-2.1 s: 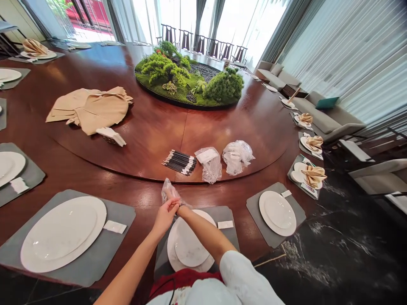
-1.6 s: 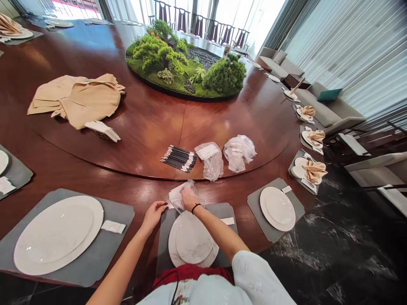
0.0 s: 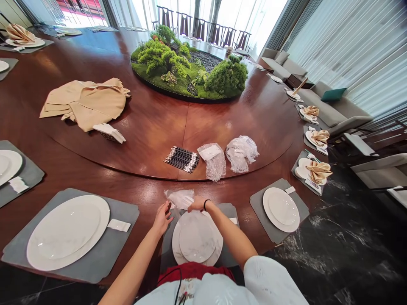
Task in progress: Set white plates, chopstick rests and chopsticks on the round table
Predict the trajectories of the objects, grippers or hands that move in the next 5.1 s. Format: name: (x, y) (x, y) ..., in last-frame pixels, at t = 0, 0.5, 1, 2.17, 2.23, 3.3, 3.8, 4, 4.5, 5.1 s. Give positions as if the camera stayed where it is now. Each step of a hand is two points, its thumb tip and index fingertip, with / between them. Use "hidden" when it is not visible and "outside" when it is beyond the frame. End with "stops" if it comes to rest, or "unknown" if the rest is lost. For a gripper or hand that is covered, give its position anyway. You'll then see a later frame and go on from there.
clear plastic bag: (179, 198) (180, 197) (207, 159) (214, 158) stops
bundle of white paper packets: (183, 201) (217, 219) (240, 215) (201, 259) (200, 256) (182, 156) (173, 180) (172, 189) (165, 212) (212, 275)
bundle of black chopsticks: (182, 158) (182, 158) (182, 158) (182, 158) (182, 158) (181, 159) (163, 179) (164, 188) (155, 214) (192, 256)
left hand: (168, 201)/(167, 203) (187, 203)/(182, 208) (219, 158)/(213, 155) (209, 253)/(202, 232) (208, 249)/(202, 229) (175, 174)/(177, 175) unknown
right hand: (188, 213)/(190, 209) (218, 231)/(214, 225) (238, 221)/(233, 217) unknown

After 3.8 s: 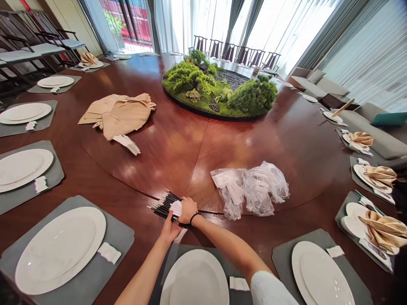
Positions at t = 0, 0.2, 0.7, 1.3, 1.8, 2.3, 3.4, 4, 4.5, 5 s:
bundle of white paper packets: (176, 208) (173, 220) (158, 255) outside hidden outside outside outside outside outside
bundle of black chopsticks: (165, 206) (164, 217) (145, 256) outside hidden hidden outside outside outside outside
right hand: (177, 218)/(180, 205) (170, 230)/(174, 221) (150, 271)/(156, 253) outside unknown

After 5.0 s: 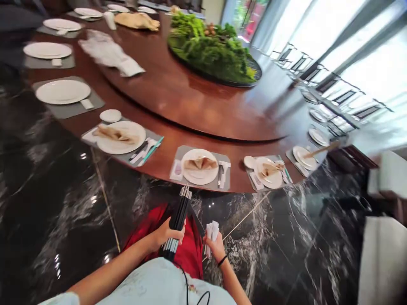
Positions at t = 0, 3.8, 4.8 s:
bundle of white paper packets: (212, 235) (352, 217) (367, 171)
bundle of black chopsticks: (178, 222) hidden (371, 167)
right hand: (203, 239)/(205, 236) (351, 217)/(345, 212) (368, 169)/(359, 168)

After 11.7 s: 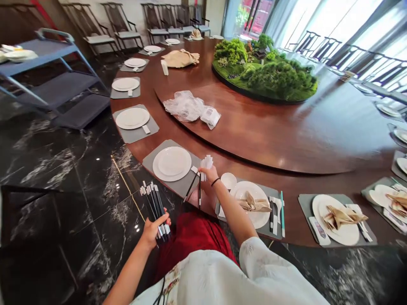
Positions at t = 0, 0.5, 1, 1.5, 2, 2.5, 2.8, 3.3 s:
bundle of white paper packets: (206, 165) (204, 165) (202, 166) (203, 165) (200, 165) (201, 169) (188, 187) (187, 188)
bundle of black chopsticks: (155, 210) (181, 183) (175, 193) (171, 196) (172, 197) (170, 195) (167, 195) (161, 190)
pair of black chopsticks: (195, 188) (192, 183) (190, 180) (186, 180) stops
left hand: (169, 215)/(166, 210) (176, 190)/(180, 184) (165, 196)/(176, 186) (160, 198)/(173, 186) (161, 198)/(176, 189) (159, 196)/(174, 188) (156, 196)/(172, 189) (154, 195)/(165, 189)

